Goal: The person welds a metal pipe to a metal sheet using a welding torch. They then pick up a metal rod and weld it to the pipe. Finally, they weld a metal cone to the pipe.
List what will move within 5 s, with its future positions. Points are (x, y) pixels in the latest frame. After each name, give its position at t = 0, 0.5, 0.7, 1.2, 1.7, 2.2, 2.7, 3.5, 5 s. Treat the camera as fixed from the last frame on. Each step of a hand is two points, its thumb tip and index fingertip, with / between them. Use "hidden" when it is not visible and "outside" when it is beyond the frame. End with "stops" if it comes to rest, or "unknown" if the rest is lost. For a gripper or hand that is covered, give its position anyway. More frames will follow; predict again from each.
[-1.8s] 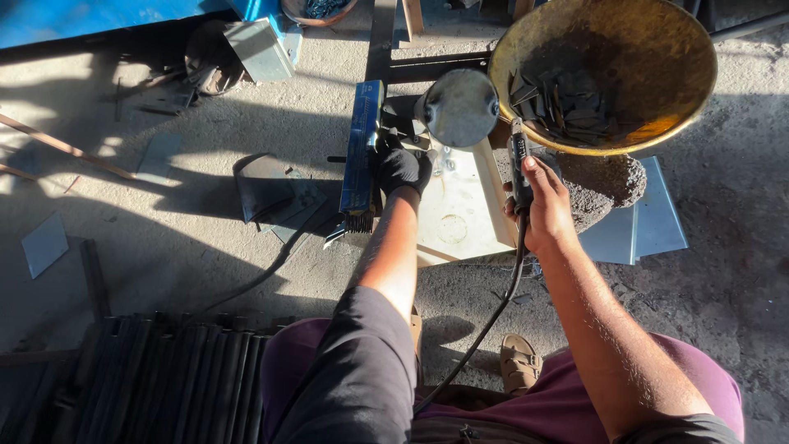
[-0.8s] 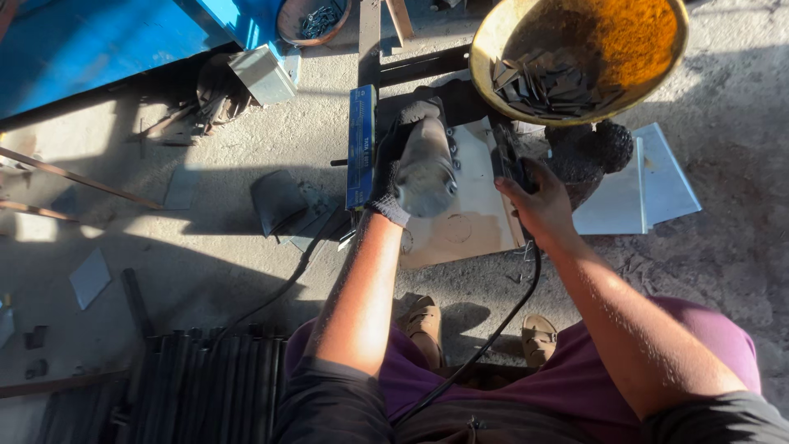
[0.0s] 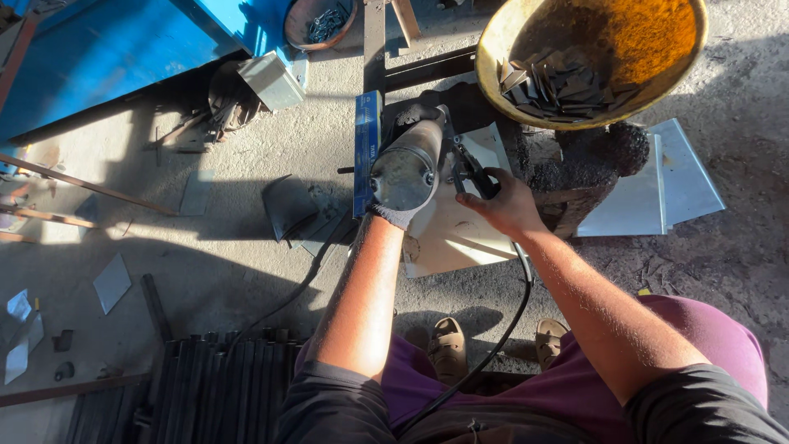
capped metal pipe: (412, 162) (410, 157) (407, 160) (399, 161) (391, 158) (393, 163) (396, 165) hidden (422, 151)
welding electrode holder with cable: (475, 170) (470, 173) (471, 174) (472, 174) (470, 172) (477, 162) (471, 168) (469, 168) (630, 290)
right hand: (458, 202)/(486, 176) (456, 197)/(479, 173) (456, 199)/(480, 173) (457, 200)/(479, 176) (456, 197)/(477, 174) (470, 179)/(478, 169) (464, 183)/(479, 170) (462, 184)/(479, 174) (626, 294)/(648, 272)

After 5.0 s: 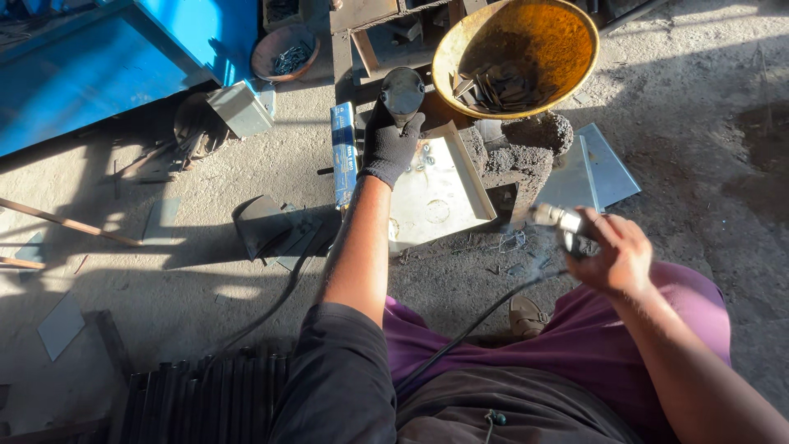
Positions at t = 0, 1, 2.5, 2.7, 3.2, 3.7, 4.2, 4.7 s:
capped metal pipe: (402, 99) (395, 88) (395, 88) (395, 88) (395, 88) (395, 88) (395, 88) (388, 88)
welding electrode holder with cable: (571, 227) (639, 187) (558, 218) (543, 225) (540, 228) (563, 213) (508, 237) (550, 137)
thin welding rod: hidden hidden (465, 237) (472, 244) (467, 259) (472, 217) (431, 187) (482, 109)
left hand: (422, 115)/(403, 95) (346, 212)/(347, 220) (459, 252)/(456, 249) (471, 248)/(468, 242) (482, 254)/(481, 249) (435, 240)/(434, 234) (374, 198)/(370, 196) (410, 128)/(378, 90)
right hand: (568, 232)/(580, 208) (614, 203)/(625, 191) (547, 238)/(555, 208) (535, 246)/(546, 218) (532, 248)/(538, 222) (556, 225)/(554, 209) (511, 250)/(503, 234) (521, 174)/(565, 121)

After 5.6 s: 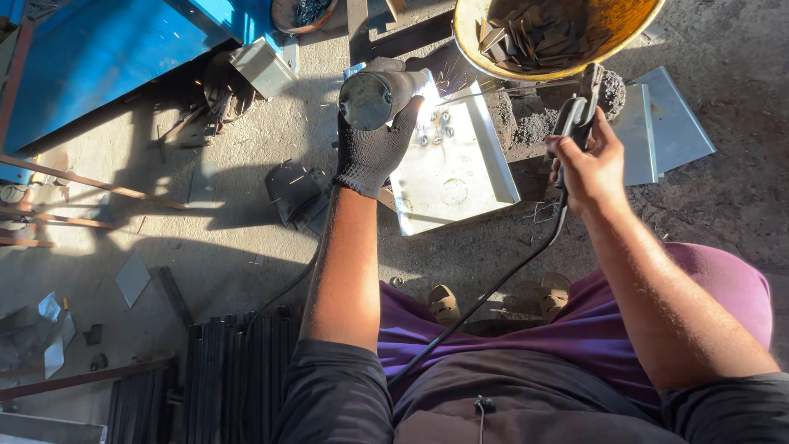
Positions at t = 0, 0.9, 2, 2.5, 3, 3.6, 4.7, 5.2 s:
welding electrode holder with cable: (577, 120) (562, 122) (571, 118) (563, 122) (568, 121) (558, 126) (552, 130) (557, 126)
thin welding rod: (508, 89) (499, 86) (508, 83) (501, 93) (507, 88) (499, 96) stops
left hand: (421, 101)/(399, 71) (417, 99)/(397, 72) (418, 102)/(390, 71) (416, 103)/(392, 75) (416, 101)/(393, 74) (417, 102)/(395, 76) (416, 103)/(400, 80) (412, 107)/(383, 80)
right hand: (554, 143)/(583, 101) (533, 162)/(578, 102) (539, 157)/(585, 100) (534, 161)/(578, 105) (535, 161)/(582, 103) (530, 165)/(574, 113) (526, 171)/(569, 115) (528, 170)/(576, 109)

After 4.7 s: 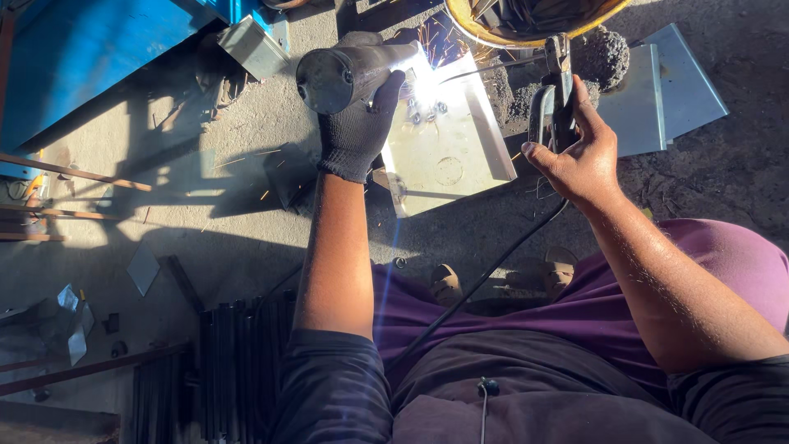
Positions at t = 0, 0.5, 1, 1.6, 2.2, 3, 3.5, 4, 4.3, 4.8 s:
welding electrode holder with cable: (556, 99) (561, 93) (552, 103) (560, 97) (552, 103) (551, 102) (572, 97) (570, 125) (562, 127) (560, 128)
thin welding rod: (492, 67) (495, 61) (489, 72) (494, 64) (488, 71) (488, 73) (501, 53) (503, 73) stops
left hand: (401, 79)/(383, 54) (400, 83)/(367, 54) (403, 81)/(373, 52) (401, 83)/(369, 56) (401, 85)/(370, 59) (401, 88)/(369, 62) (401, 86)/(364, 53) (404, 87)/(371, 55) stops
right hand: (528, 146)/(576, 80) (530, 144)/(582, 73) (526, 151)/(571, 85) (529, 150)/(578, 78) (527, 152)/(569, 83) (526, 152)/(569, 84) (536, 141)/(592, 78) (559, 117)/(560, 118) (553, 119)/(555, 122) (554, 120)/(553, 122)

